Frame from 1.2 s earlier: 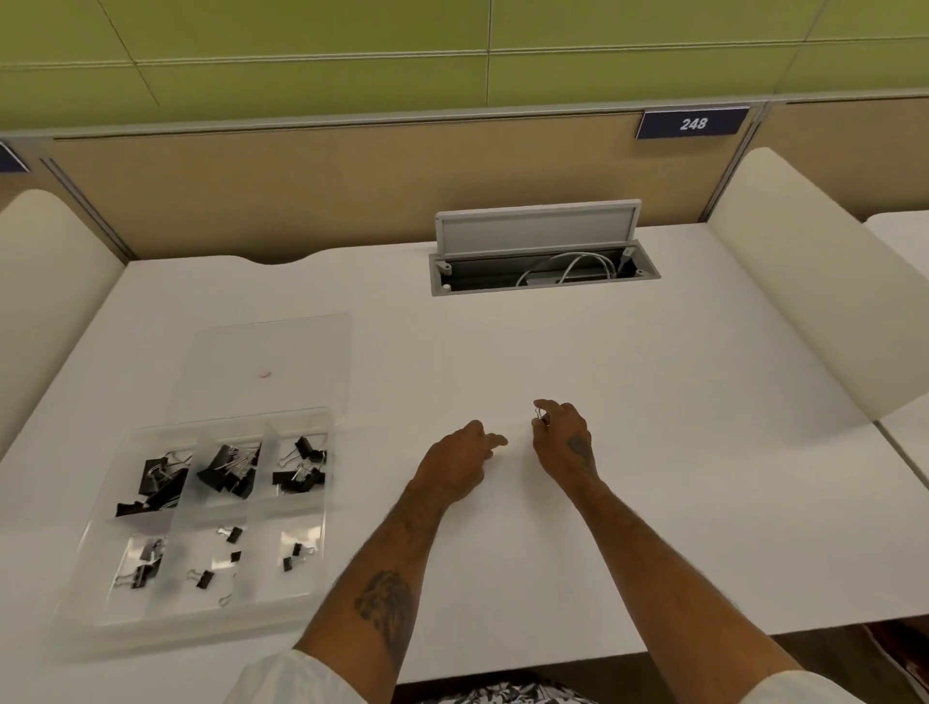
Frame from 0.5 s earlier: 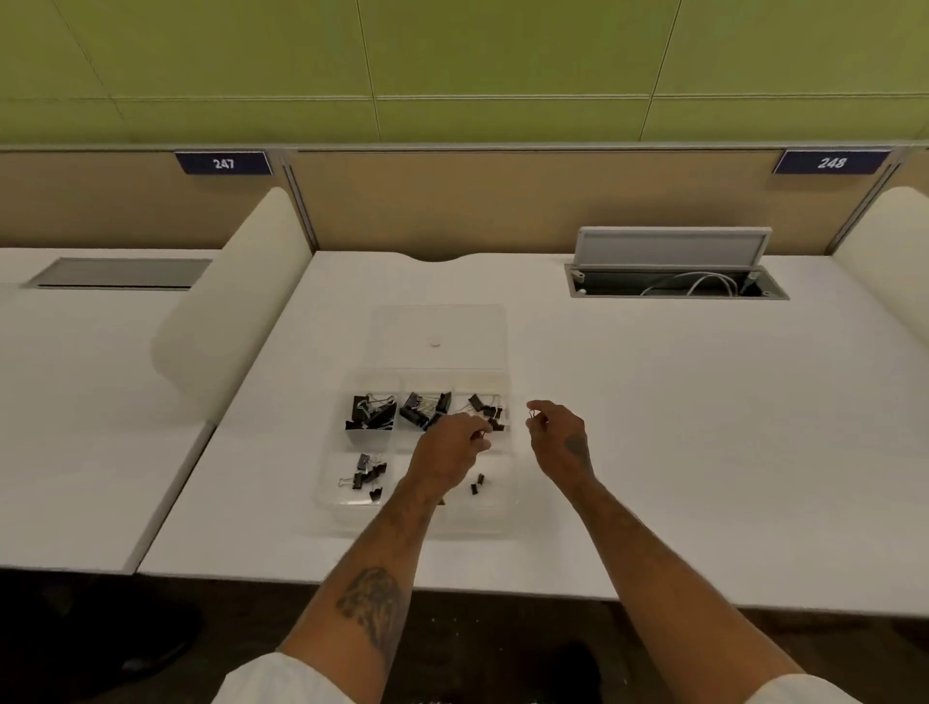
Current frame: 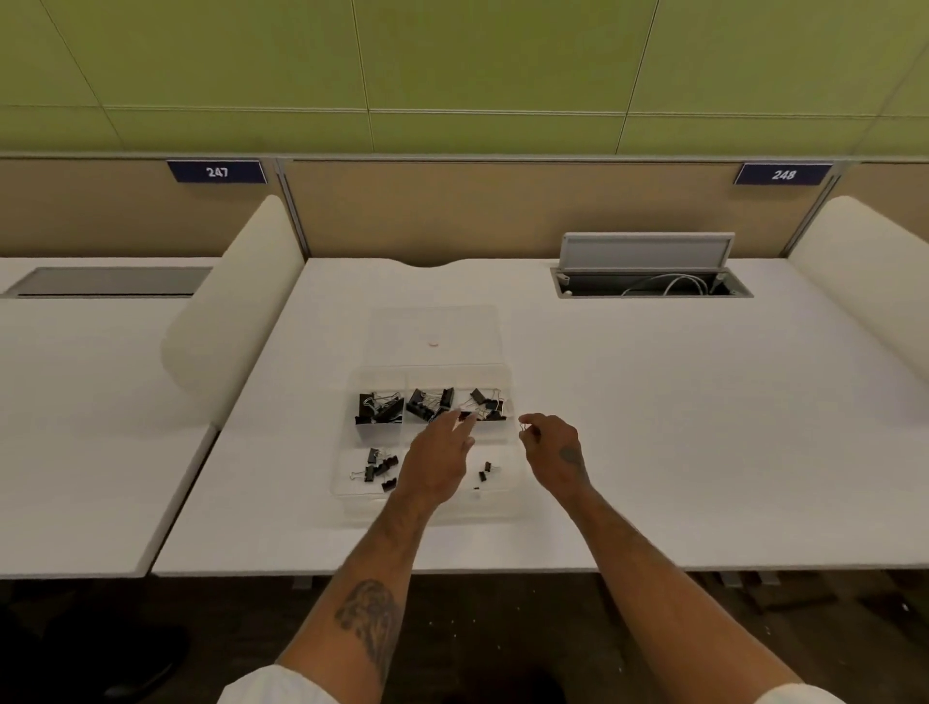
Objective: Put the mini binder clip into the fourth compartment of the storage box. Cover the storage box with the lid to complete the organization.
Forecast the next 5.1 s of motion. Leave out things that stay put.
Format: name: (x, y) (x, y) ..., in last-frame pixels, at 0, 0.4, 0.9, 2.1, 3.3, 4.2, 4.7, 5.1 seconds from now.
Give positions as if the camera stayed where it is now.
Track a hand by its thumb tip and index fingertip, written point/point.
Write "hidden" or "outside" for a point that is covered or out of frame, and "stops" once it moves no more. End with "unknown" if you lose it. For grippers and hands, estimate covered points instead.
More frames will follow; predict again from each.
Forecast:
clear plastic lid: (433, 343) (433, 343) (433, 343) (433, 343) (433, 342) (438, 303) (429, 379) (428, 419)
mini black binder clip: (528, 428) hidden hidden (475, 489) stops
small black binder clip: (472, 444) (462, 462) (448, 485) stops
left hand: (468, 435)/(470, 409) (461, 447)/(448, 403) (448, 451)/(434, 405) (422, 355)/(403, 330) (391, 301)/(366, 316) (347, 299)/(346, 297) (348, 373)/(337, 367) (341, 414)/(333, 405)
right hand: (530, 432)/(521, 421) (506, 444)/(499, 430) (488, 452)/(507, 413) (483, 352)/(498, 331) (487, 305)/(499, 314) (513, 288)/(520, 279) (500, 371)/(503, 368) (503, 401)/(510, 395)

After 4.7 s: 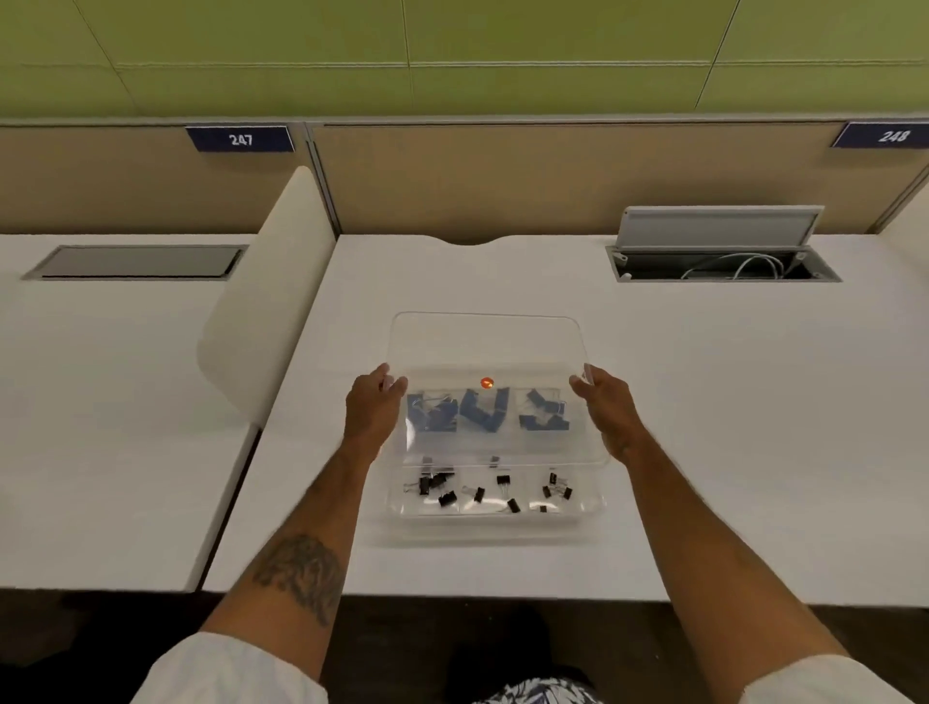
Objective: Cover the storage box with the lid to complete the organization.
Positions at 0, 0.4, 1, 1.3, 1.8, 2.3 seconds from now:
clear plastic lid: (488, 385) (485, 428) stops
left hand: (402, 381)/(387, 370) (393, 423)/(382, 410) (395, 426)/(388, 414) (397, 418)/(396, 413) (398, 387)/(395, 402) (409, 349)/(411, 381)
right hand: (572, 380)/(573, 374) (575, 414)/(579, 404) (581, 417)/(585, 414) (585, 414)/(584, 423) (586, 376)/(581, 406) (577, 355)/(567, 369)

